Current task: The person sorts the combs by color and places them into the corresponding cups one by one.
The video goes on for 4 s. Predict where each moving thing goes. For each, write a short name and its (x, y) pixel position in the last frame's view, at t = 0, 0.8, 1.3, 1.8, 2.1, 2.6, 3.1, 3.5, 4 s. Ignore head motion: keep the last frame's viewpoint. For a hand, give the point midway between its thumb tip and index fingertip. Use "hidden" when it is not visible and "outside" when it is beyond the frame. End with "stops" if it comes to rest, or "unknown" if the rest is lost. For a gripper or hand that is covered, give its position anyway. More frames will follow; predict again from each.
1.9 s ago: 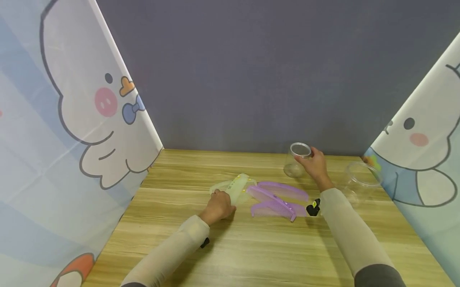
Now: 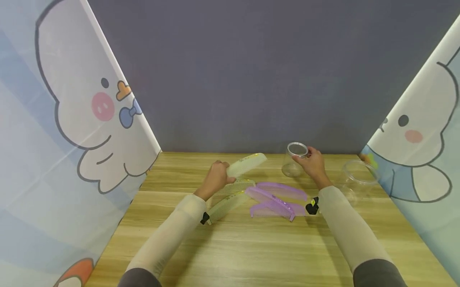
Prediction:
pale yellow-green comb: (244, 166) (259, 154) (266, 151) (272, 148) (276, 147) (284, 147) (288, 145) (290, 146) (292, 147)
left hand: (231, 178) (247, 162) (256, 154) (261, 149) (265, 147) (273, 140) (277, 137) (279, 140) (282, 142)

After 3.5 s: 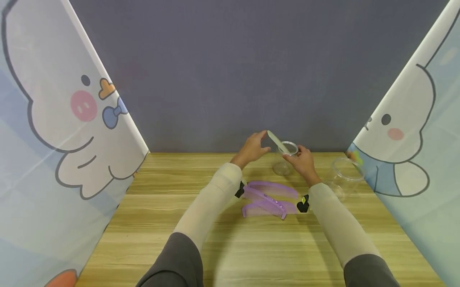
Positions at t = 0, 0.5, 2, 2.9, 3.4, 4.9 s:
pale yellow-green comb: (280, 145) (282, 146) (284, 155) stops
left hand: (270, 139) (273, 142) (227, 164) (209, 188) (208, 195) (206, 189)

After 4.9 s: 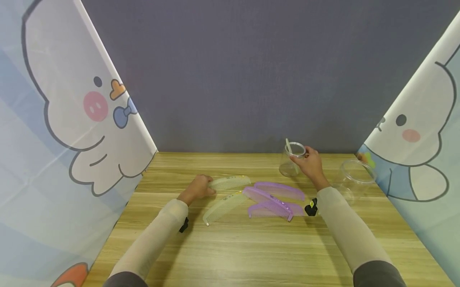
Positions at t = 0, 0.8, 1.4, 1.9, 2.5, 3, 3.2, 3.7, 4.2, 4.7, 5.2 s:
pale yellow-green comb: (229, 183) (232, 176) (236, 165) (238, 161) (242, 157) (247, 151) (250, 149) (256, 147) (265, 148) (272, 147) (278, 145)
left hand: (212, 189) (216, 185) (221, 171) (223, 166) (226, 159) (231, 153) (235, 151) (242, 148) (252, 147) (260, 145) (268, 139)

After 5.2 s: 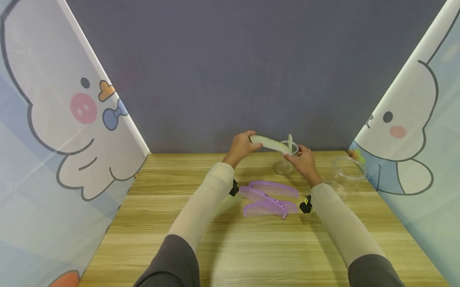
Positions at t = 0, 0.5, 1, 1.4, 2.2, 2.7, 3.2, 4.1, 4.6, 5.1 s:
pale yellow-green comb: (270, 143) (277, 140) (283, 151) stops
left hand: (260, 138) (270, 132) (275, 139) (261, 147) (237, 168) (224, 187) (214, 209) (209, 221) stops

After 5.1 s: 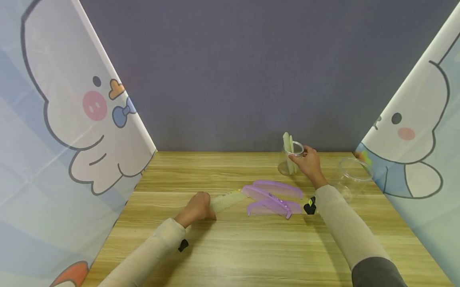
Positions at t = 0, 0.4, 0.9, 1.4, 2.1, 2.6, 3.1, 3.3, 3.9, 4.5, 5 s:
pale yellow-green comb: (224, 203) (222, 196) (220, 188) (223, 182) (230, 174) (233, 170) (235, 164) (237, 160) (244, 149) (259, 141) (268, 141)
left hand: (210, 218) (205, 210) (203, 199) (207, 189) (214, 178) (218, 172) (222, 165) (224, 161) (232, 149) (248, 141) (256, 137)

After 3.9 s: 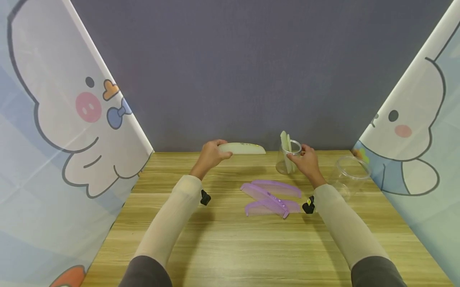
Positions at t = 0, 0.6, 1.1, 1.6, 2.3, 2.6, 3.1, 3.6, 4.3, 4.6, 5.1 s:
pale yellow-green comb: (242, 148) (256, 141) (265, 140) (272, 139) (280, 139) (281, 138) (284, 141) (288, 152) stops
left hand: (229, 148) (245, 140) (253, 137) (262, 132) (275, 125) (277, 124) (280, 126) (282, 132) (258, 150) (252, 166) (248, 185)
right hand: (297, 151) (297, 151) (296, 151) (296, 151) (296, 150) (296, 150) (297, 150) (298, 151) (303, 147) (313, 140) (347, 143)

